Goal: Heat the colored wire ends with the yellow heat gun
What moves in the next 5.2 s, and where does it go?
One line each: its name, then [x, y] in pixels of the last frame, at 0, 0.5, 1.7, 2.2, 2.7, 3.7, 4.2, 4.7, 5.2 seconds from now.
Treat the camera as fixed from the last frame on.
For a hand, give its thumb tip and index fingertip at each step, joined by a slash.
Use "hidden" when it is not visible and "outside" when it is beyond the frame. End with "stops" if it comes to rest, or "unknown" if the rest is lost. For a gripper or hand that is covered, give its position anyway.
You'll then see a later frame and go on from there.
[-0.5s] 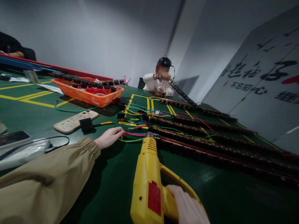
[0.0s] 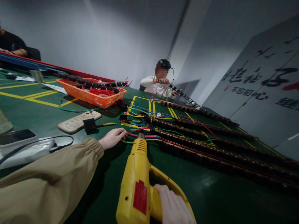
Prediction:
yellow heat gun: hidden [124, 184] hidden hidden [151, 178] [121, 175] [121, 178] [117, 177] [126, 177]
left hand: [128, 131]/[126, 137] [128, 130]/[125, 137] [128, 135]/[126, 138] [123, 133]/[122, 134] [124, 126]/[124, 126] [124, 126]/[126, 128] [125, 127]/[121, 133] stops

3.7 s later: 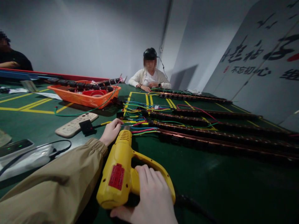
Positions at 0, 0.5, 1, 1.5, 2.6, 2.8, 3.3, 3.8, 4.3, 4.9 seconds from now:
yellow heat gun: [121, 170] [121, 173] [118, 172] [127, 171] [154, 170] [154, 169] [137, 170] [123, 170] [122, 176] [132, 174]
left hand: [121, 123]/[124, 125] [122, 124]/[120, 130] [123, 123]/[122, 129] [123, 123]/[121, 130] [123, 123]/[119, 132] [124, 123]/[119, 133] [124, 121]/[123, 129] [123, 121]/[121, 129] [124, 125]/[118, 132] [124, 125]/[119, 134]
right hand: [107, 214]/[134, 171] [141, 191]/[141, 167] [136, 194]/[138, 174] [142, 193]/[149, 171] [169, 194]/[174, 173] [169, 194]/[173, 173] [151, 192]/[157, 172] [137, 190]/[146, 170] [136, 199]/[145, 174] [150, 196]/[154, 172]

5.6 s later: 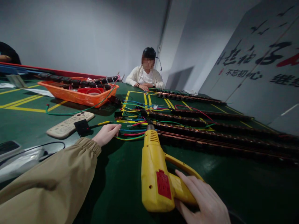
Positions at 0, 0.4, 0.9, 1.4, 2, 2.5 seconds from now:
yellow heat gun: [158, 172] [159, 173] [139, 174] [123, 171] [121, 173] [121, 176]
left hand: [122, 125]/[118, 135] [123, 124]/[118, 135] [122, 124]/[118, 134] [122, 124]/[120, 131] [122, 123]/[118, 129] [122, 122]/[118, 129]
right hand: [175, 196]/[179, 171] [176, 196]/[179, 174] [157, 194]/[158, 173] [135, 195]/[145, 172] [139, 200]/[144, 172] [143, 206]/[146, 177]

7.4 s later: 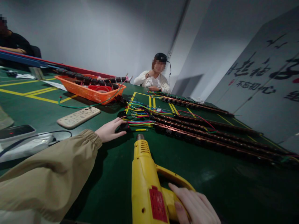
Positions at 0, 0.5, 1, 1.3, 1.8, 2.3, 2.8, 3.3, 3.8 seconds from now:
yellow heat gun: hidden hidden [143, 183] [134, 180] [136, 179] [158, 173] [160, 173] hidden hidden
small black module with yellow-tipped wire: [122, 128] [121, 128] [123, 129] [122, 129] [121, 129] [122, 129] [123, 130] [124, 133] [123, 131]
left hand: [126, 132]/[128, 124] [125, 127]/[127, 127] [127, 133]/[129, 122] [125, 133]/[127, 127] [126, 132]/[126, 128] [126, 130]/[128, 127] [127, 131]/[128, 126] [127, 144]/[132, 127] [127, 128]/[129, 128]

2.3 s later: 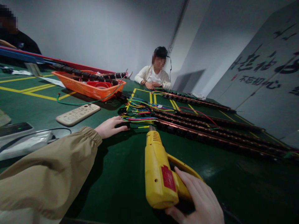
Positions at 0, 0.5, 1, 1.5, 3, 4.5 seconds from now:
yellow heat gun: [161, 170] [163, 170] hidden hidden [151, 180] [142, 179]
left hand: [127, 127]/[129, 124] [128, 128]/[129, 123] [129, 141]/[133, 124] [128, 125]/[130, 124] [128, 134]/[129, 125] [129, 128]/[129, 120]
right hand: [165, 206]/[177, 170] [184, 188]/[184, 178] unknown

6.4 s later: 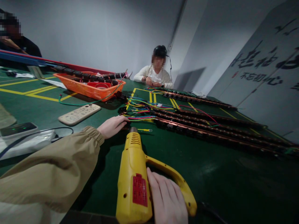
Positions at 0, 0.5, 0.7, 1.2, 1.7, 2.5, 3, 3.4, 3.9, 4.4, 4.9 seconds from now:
yellow heat gun: [135, 177] [140, 178] [147, 176] [161, 171] [142, 176] [159, 165] [149, 178] [144, 180] [164, 165] [152, 178] [141, 183]
right hand: [137, 210]/[148, 170] outside/[152, 170] outside/[159, 170] [153, 209]/[171, 168] outside/[155, 170] [150, 201]/[169, 163] outside/[160, 171] outside/[156, 173] [156, 200]/[174, 164] [146, 220]/[162, 172] [162, 202]/[154, 173]

